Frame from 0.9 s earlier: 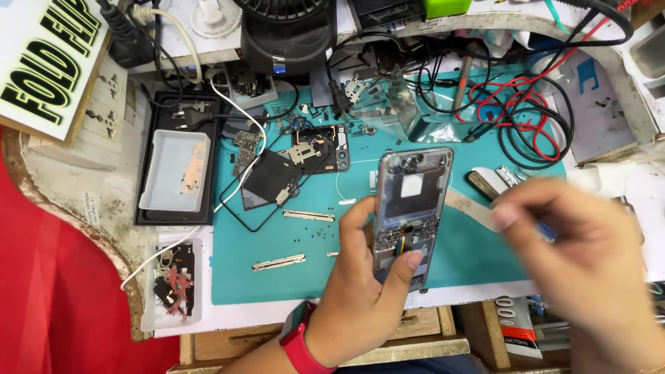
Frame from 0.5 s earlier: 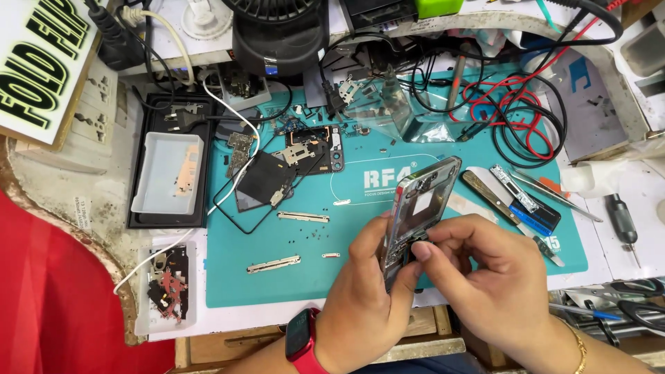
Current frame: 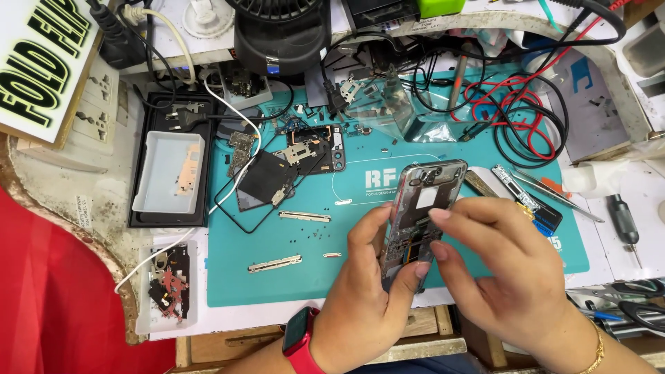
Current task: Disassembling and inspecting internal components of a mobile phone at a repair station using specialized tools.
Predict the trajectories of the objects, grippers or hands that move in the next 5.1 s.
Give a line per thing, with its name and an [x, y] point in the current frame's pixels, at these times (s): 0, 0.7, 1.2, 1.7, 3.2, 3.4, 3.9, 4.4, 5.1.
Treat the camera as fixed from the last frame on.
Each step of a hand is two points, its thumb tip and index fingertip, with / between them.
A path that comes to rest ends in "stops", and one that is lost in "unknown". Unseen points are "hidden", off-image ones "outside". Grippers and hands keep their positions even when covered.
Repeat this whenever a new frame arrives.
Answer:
opened flip phone: [418, 223] [422, 226] [427, 229] [430, 233] stops
left hand: [418, 265]/[390, 208] [418, 267]/[399, 206] [413, 260]/[405, 206] [424, 270]/[409, 213] [412, 257]/[411, 209] [413, 259]/[413, 216] stops
right hand: [443, 245]/[442, 216] [427, 256]/[428, 231] [434, 253]/[436, 247] [445, 253]/[442, 238] [442, 262]/[424, 237] [445, 252]/[427, 227] [445, 244]/[442, 215] [454, 244]/[450, 222] [451, 248]/[456, 221]

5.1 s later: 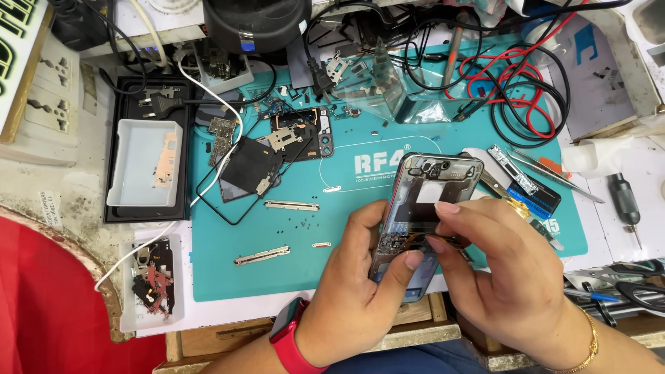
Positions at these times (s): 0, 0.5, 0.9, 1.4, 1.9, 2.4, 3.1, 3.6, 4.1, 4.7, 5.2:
opened flip phone: [421, 223] [402, 260] [397, 245] [353, 254] [412, 301] [414, 304] [419, 305] [380, 248] [379, 245] [375, 243] [387, 245]
left hand: [413, 253]/[399, 203] [355, 219]/[399, 194] [348, 243]/[428, 202] [305, 326]/[309, 191] [392, 356]/[392, 249] [401, 356]/[398, 249] outside/[384, 262] [331, 289]/[356, 176] [327, 248]/[365, 171] [319, 246]/[366, 169] [340, 276]/[370, 173]
right hand: [443, 237]/[448, 209] [431, 258]/[418, 248] [436, 263]/[420, 261] [408, 281]/[399, 290] [397, 282]/[405, 306] [402, 286]/[419, 306] [407, 285]/[389, 270] [403, 283]/[404, 257] [397, 275]/[400, 251] [404, 269]/[381, 262] [407, 267]/[402, 257]

